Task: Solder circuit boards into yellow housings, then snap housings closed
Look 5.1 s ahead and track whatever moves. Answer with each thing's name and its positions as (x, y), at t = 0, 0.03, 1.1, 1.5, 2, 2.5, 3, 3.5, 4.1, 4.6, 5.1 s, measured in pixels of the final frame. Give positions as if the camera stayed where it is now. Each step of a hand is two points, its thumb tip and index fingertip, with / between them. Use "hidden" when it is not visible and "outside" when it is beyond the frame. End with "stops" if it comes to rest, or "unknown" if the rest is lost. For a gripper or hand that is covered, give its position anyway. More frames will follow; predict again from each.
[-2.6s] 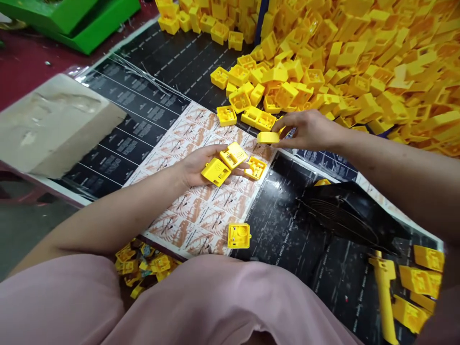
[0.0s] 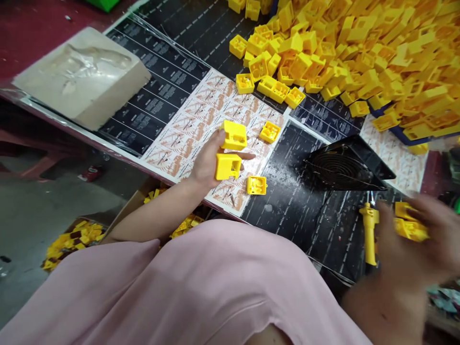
yellow plastic housing: (257, 185) (257, 185) (245, 182) (239, 175) (220, 144) (184, 115) stops
yellow plastic housing: (228, 167) (226, 164) (209, 164) (201, 158) (159, 129) (159, 129) (159, 129) (159, 129) (159, 129) (159, 129) hidden
yellow plastic housing: (234, 135) (231, 134) hidden hidden (141, 98) stops
yellow plastic housing: (270, 132) (270, 132) (272, 130) (275, 131) (191, 127) (164, 104) stops
yellow plastic housing: hidden hidden hidden hidden hidden (246, 153) (231, 140) (228, 138) (250, 150) (239, 151) (206, 138)
yellow plastic housing: hidden hidden hidden hidden hidden (259, 136) (262, 133) (249, 146) (269, 156) (268, 152) (241, 142)
left hand: (226, 129)/(235, 128) (224, 130)/(234, 130) (246, 194)/(255, 177) (236, 178)/(244, 165) (223, 156)/(232, 146) (248, 158)/(252, 132) (231, 128)/(235, 140) (227, 129)/(229, 137) (247, 158)/(255, 141) (240, 156)/(246, 146) (243, 99)/(246, 74)

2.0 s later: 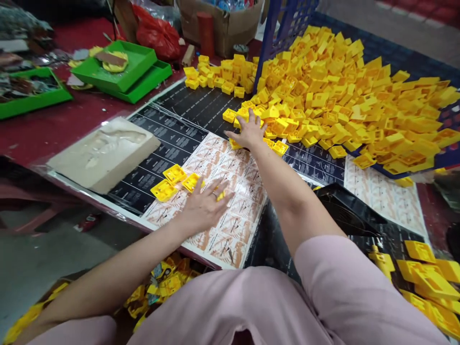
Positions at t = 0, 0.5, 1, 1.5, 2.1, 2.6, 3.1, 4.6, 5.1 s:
yellow plastic housing: (218, 195) (188, 173) stops
yellow plastic housing: (192, 182) (171, 165) stops
yellow plastic housing: hidden (243, 201) (228, 190) (225, 190) (246, 197) (236, 199) (205, 190) stops
yellow plastic housing: hidden (252, 188) (255, 186) (244, 198) (264, 205) (261, 204) (236, 195) stops
yellow plastic housing: hidden (239, 140) (239, 140) (239, 140) (239, 140) (239, 140) (240, 141) (233, 181) (232, 180)
yellow plastic housing: hidden (272, 150) (272, 150) (272, 150) (272, 150) (272, 150) hidden (250, 173) (247, 173)
yellow plastic housing: hidden (285, 152) (285, 152) (285, 152) (285, 152) (285, 152) (288, 151) (269, 169) (270, 169)
left hand: (221, 205)/(229, 194) (245, 205)/(247, 180) (227, 180)/(232, 189) (224, 182)/(226, 186) (245, 205)/(251, 188) (237, 204)/(243, 192) (237, 153)/(238, 134) (245, 174)/(247, 162) (244, 168)/(246, 164)
right hand: (227, 134)/(236, 120) (254, 200)/(249, 190) (256, 181)/(253, 181) (247, 208)/(246, 183) (260, 215)/(263, 191) (262, 214)/(263, 189) (252, 158)/(261, 142) (273, 168)/(271, 160) (268, 176)/(269, 162)

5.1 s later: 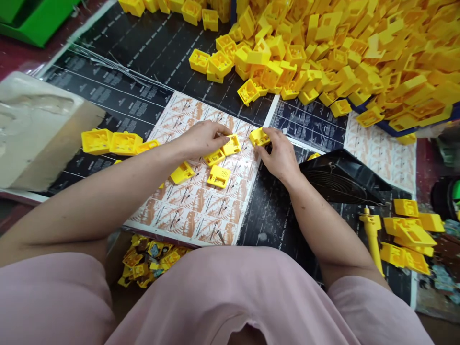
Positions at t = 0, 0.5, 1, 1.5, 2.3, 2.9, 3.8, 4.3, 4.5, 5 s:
yellow plastic housing: (231, 145) (230, 144) (206, 161) (206, 161) hidden hidden hidden hidden hidden hidden
yellow plastic housing: (259, 137) (259, 136) (252, 130) (190, 131) stops
yellow plastic housing: hidden hidden hidden hidden (238, 156) (234, 160) (228, 169) (199, 176) stops
yellow plastic housing: hidden hidden hidden hidden (269, 163) (260, 158) (245, 162) (224, 174) stops
yellow plastic housing: hidden hidden hidden hidden (225, 116) (225, 116) (225, 116) (228, 124) (226, 135) (225, 145)
yellow plastic housing: hidden hidden hidden hidden (246, 120) (246, 120) (246, 120) (246, 128) (250, 139) (249, 147)
left hand: (227, 139)/(231, 134) (225, 134)/(227, 137) (202, 123)/(208, 128) (228, 58)/(218, 50) (238, 166)/(236, 144) (228, 168)/(232, 154) (225, 192)/(228, 162) (227, 128)/(227, 114) (227, 143)/(227, 129) (224, 150)/(230, 139)
right hand: (258, 147)/(259, 128) (256, 147)/(260, 122) (245, 144)/(249, 121) (232, 69)/(244, 54) (262, 172)/(266, 147) (268, 146)/(261, 150) (235, 172)/(245, 167) (240, 136)/(244, 114) (245, 148)/(252, 127) (241, 157)/(245, 136)

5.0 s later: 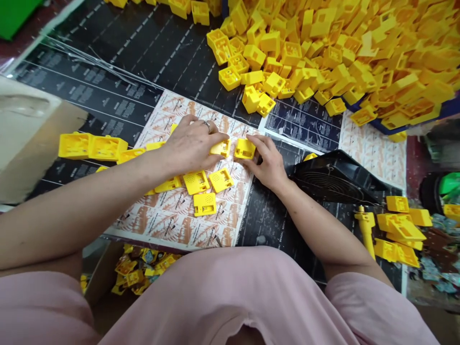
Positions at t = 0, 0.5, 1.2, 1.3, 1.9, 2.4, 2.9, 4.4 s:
yellow plastic housing: (220, 148) (198, 150) hidden hidden hidden hidden hidden hidden
yellow plastic housing: (244, 149) (229, 147) (217, 155) hidden hidden hidden hidden hidden
yellow plastic housing: hidden hidden (240, 152) (239, 156) (242, 168) (243, 172) (194, 156) hidden
yellow plastic housing: hidden hidden (253, 154) (259, 160) (262, 171) (263, 172) (220, 162) hidden
yellow plastic housing: hidden hidden (237, 130) (235, 127) (235, 127) (235, 127) (235, 127) (245, 146)
left hand: (219, 153)/(225, 141) (199, 151)/(203, 135) (230, 141)/(230, 141) (233, 147)/(230, 147) (244, 174)/(244, 156) (244, 175)/(243, 160) (211, 167)/(212, 146) (244, 146)/(254, 133)
right hand: (237, 159)/(240, 137) (225, 156)/(230, 130) (244, 168)/(244, 139) (250, 172)/(253, 149) (258, 180)/(262, 163) (259, 181)/(263, 166) (230, 168)/(232, 142) (251, 170)/(253, 153)

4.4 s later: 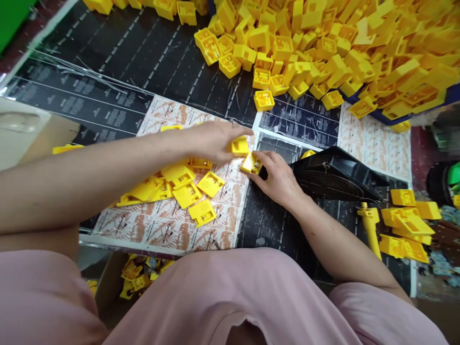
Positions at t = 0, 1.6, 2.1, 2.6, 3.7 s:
yellow plastic housing: (240, 147) (246, 157) hidden hidden hidden
yellow plastic housing: (252, 164) (255, 173) (255, 173) (255, 173) (190, 157)
left hand: (240, 147)/(249, 133) (237, 161)/(263, 156) (200, 120)/(222, 105) (205, 121)/(210, 117) (143, 170)/(147, 146)
right hand: (248, 171)/(249, 154) (242, 169)/(246, 139) unknown

